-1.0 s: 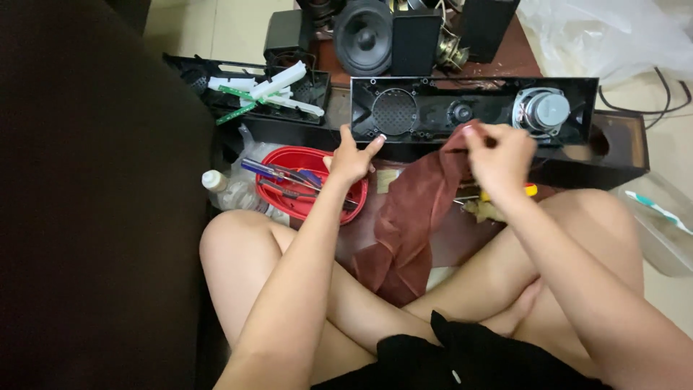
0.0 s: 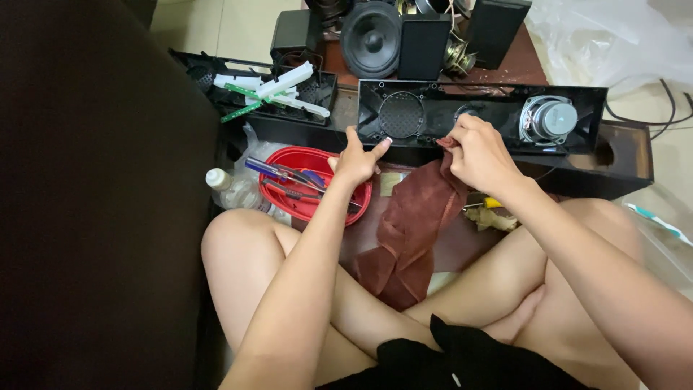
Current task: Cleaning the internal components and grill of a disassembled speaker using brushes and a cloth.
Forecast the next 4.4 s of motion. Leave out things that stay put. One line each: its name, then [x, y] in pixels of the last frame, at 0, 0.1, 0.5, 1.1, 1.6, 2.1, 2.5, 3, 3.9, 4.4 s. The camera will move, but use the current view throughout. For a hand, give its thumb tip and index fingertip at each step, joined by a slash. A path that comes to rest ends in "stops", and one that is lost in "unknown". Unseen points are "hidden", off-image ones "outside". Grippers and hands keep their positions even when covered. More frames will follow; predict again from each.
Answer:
reddish-brown cloth: [418, 222] [420, 222] [420, 219] [440, 217] [441, 217] [437, 220] [444, 210] [444, 209] [457, 165] [453, 168]
right hand: [453, 145]/[447, 145] [460, 141]/[454, 143] [463, 142]/[464, 136] [479, 142]/[483, 140] [476, 137]/[475, 131] [442, 146]/[435, 134] [510, 117]/[513, 108] [513, 124]/[511, 125] [453, 82]/[453, 73] [441, 63]/[438, 83]

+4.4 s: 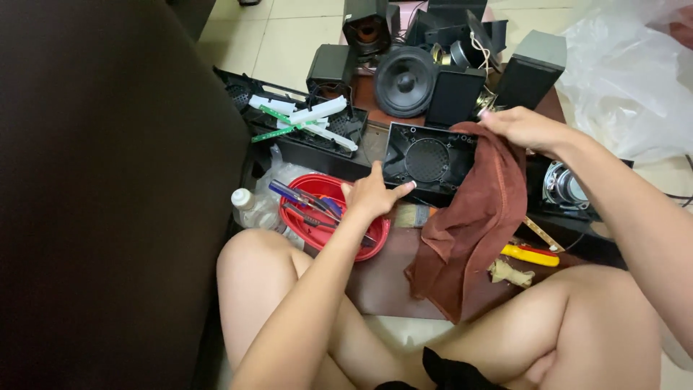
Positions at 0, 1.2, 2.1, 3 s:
left hand: [413, 184]/[381, 167] [409, 153]/[396, 162] stops
right hand: [479, 117]/[472, 133] [487, 149]/[489, 138] [529, 143]/[521, 137] [481, 159]/[483, 151]

